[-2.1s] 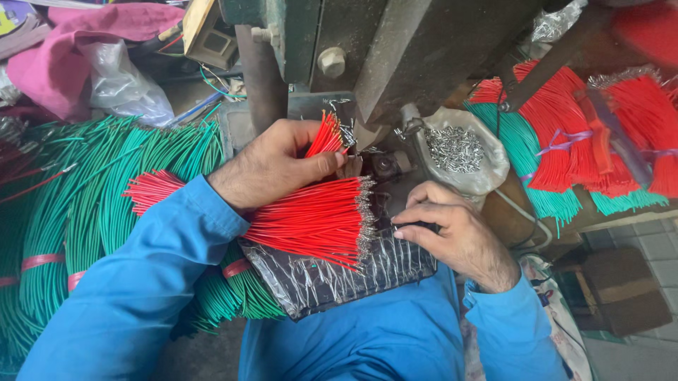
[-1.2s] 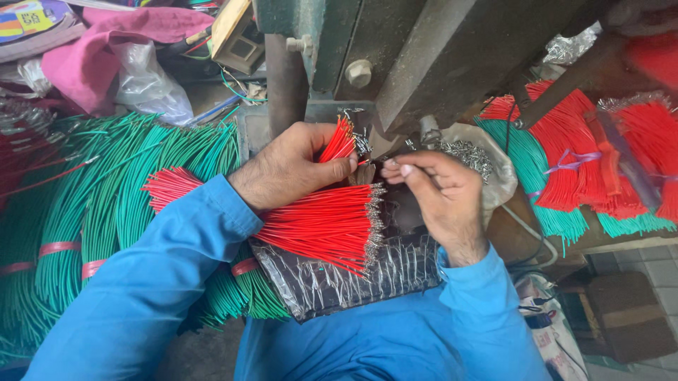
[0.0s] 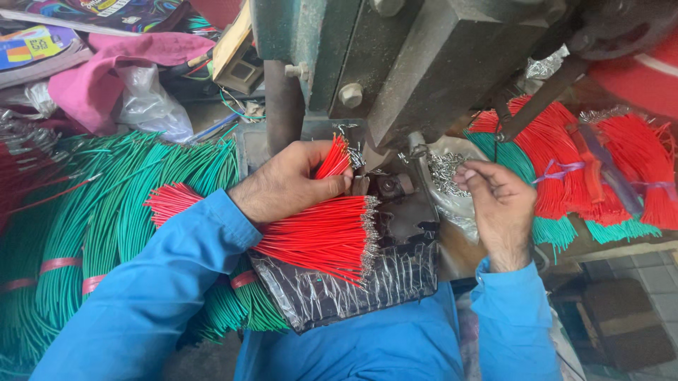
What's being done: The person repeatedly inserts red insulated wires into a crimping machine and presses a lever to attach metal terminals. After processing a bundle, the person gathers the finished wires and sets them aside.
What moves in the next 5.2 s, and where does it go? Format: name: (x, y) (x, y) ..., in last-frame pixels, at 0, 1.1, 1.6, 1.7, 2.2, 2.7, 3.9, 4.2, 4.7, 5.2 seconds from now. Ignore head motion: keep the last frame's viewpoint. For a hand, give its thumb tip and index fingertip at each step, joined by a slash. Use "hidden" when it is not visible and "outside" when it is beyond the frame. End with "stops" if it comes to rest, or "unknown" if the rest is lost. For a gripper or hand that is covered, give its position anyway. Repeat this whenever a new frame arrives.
left hand: (351, 181)/(352, 182) (350, 182)/(349, 188) (352, 180)/(345, 191) (353, 177)/(346, 189) (350, 185)/(347, 186) (354, 186)/(358, 186) (356, 202)/(355, 191) (358, 193)/(359, 186) (355, 191)/(358, 185) (353, 190)/(358, 181)
right hand: (466, 172)/(463, 158) (421, 240)/(412, 226) (455, 195)/(510, 155) (454, 197)/(506, 157) (424, 238)/(422, 225) (400, 190)/(392, 181) (422, 228)/(417, 218) (414, 230)/(411, 224) (405, 238)/(407, 231) (405, 181)/(397, 174)

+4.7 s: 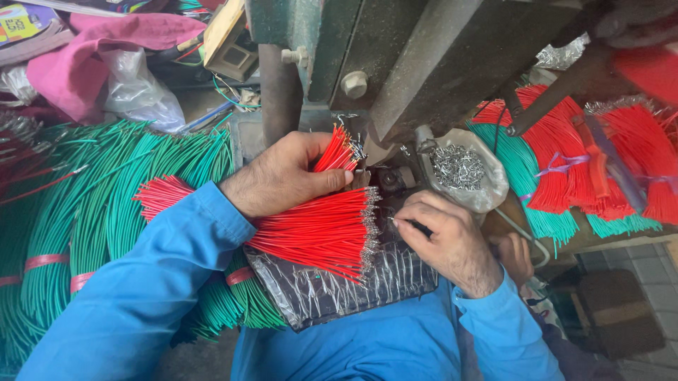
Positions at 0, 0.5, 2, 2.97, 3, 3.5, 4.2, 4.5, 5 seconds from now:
small metal terminal: hidden hidden hidden hidden hidden (400, 220) (359, 171) hidden hidden
left hand: (351, 179)/(354, 173) (349, 178)/(354, 169) (350, 178)/(354, 173) (343, 174)/(348, 173) (344, 174)/(350, 172) (347, 177)/(352, 172) (346, 176)/(350, 173) (342, 174)/(343, 176) (346, 196)/(341, 184)
right hand: (399, 224)/(402, 217) (399, 170)/(392, 163) (400, 208)/(398, 197) (373, 174)/(371, 170) (373, 174)/(370, 170) (409, 222)/(414, 218) (369, 176)/(368, 173) (370, 177)/(366, 171) (395, 219)/(397, 211)

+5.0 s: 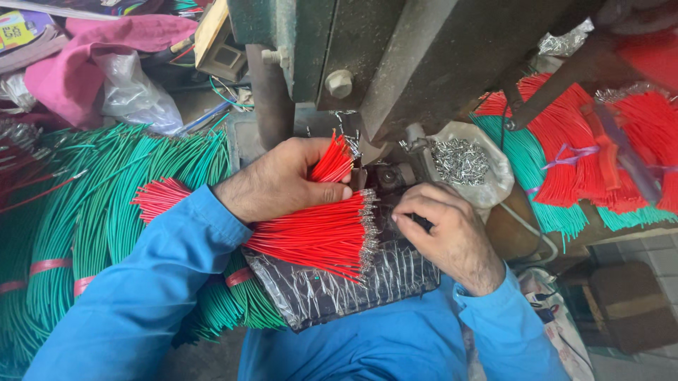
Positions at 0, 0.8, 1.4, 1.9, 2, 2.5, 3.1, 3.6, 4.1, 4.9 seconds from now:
bundle of red wires: (333, 163) (320, 148) (328, 153) stops
left hand: (348, 195)/(343, 183) (332, 167)/(336, 162) (339, 178)/(337, 176) (339, 176)/(342, 176) (337, 177)/(344, 176) (341, 178)/(344, 177) (344, 193)/(345, 177) (346, 185)/(346, 176) (344, 173)/(345, 177) (344, 182)/(353, 170)
right hand: (399, 218)/(401, 210) (380, 226)/(382, 214) (404, 209)/(399, 204) (381, 172)/(374, 165) (376, 176)/(371, 172) (373, 178)/(372, 175) (415, 195)/(407, 184) (413, 207)/(415, 201) (371, 172)/(369, 172) (407, 222)/(400, 208)

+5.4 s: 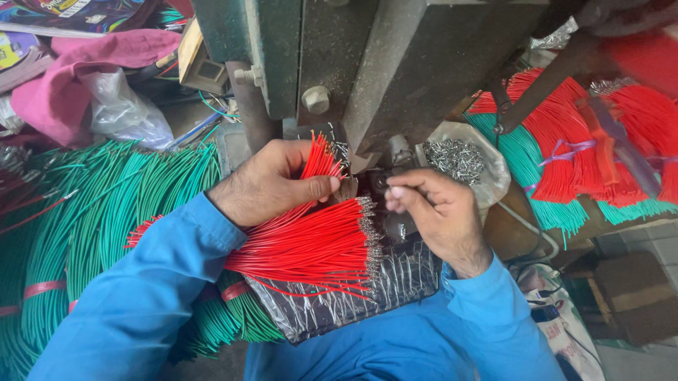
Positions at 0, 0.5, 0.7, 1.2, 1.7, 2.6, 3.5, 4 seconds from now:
right hand: (398, 192)/(391, 183) (365, 180)/(362, 176) (362, 182)/(361, 176) (369, 193)/(364, 182) (398, 236)/(401, 224) (365, 181)/(362, 176) (405, 221)/(399, 206) (404, 196)/(396, 190)

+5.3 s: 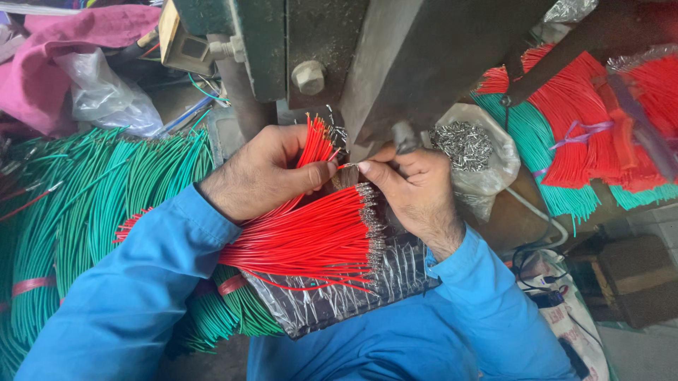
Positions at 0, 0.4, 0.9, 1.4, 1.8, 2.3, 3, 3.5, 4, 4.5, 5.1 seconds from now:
left hand: (329, 173)/(339, 171) (337, 183)/(341, 178) (334, 185)/(333, 185) (329, 177)/(335, 169) (330, 175)/(336, 169) (332, 169)/(336, 171) (335, 187)/(332, 174) (334, 170)/(335, 171) (338, 166)/(341, 171) (333, 168)/(333, 174) (329, 172)/(335, 165)
right hand: (365, 167)/(365, 164) (454, 148)/(453, 135) (478, 144)/(469, 132) (412, 229)/(401, 220) (410, 202)/(400, 193) (376, 165)/(375, 158) (391, 187)/(382, 179) (411, 177)/(407, 171) (369, 165)/(364, 161) (368, 171)/(363, 164) (408, 206)/(411, 198)

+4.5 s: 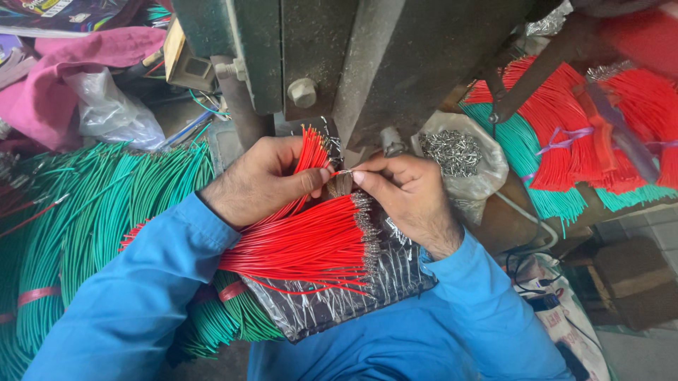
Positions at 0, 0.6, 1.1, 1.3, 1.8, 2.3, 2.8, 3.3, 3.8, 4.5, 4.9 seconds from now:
left hand: (329, 178)/(328, 183) (325, 181)/(331, 175) (327, 180)/(329, 183) (326, 180)/(330, 179) (329, 177)/(333, 179) (330, 177)/(330, 183) (332, 177)/(331, 181) (328, 178)/(328, 183) (326, 178)/(326, 183) (333, 200)/(334, 176) (329, 177)/(331, 177)
right hand: (363, 180)/(357, 174) (402, 213)/(404, 204) (411, 210)/(409, 202) (408, 203)/(406, 192) (375, 175)/(370, 166) (359, 173)/(358, 173) (398, 214)/(391, 203) (376, 176)/(369, 167) (361, 175)/(358, 169) (396, 213)/(397, 204) (395, 222)/(399, 211)

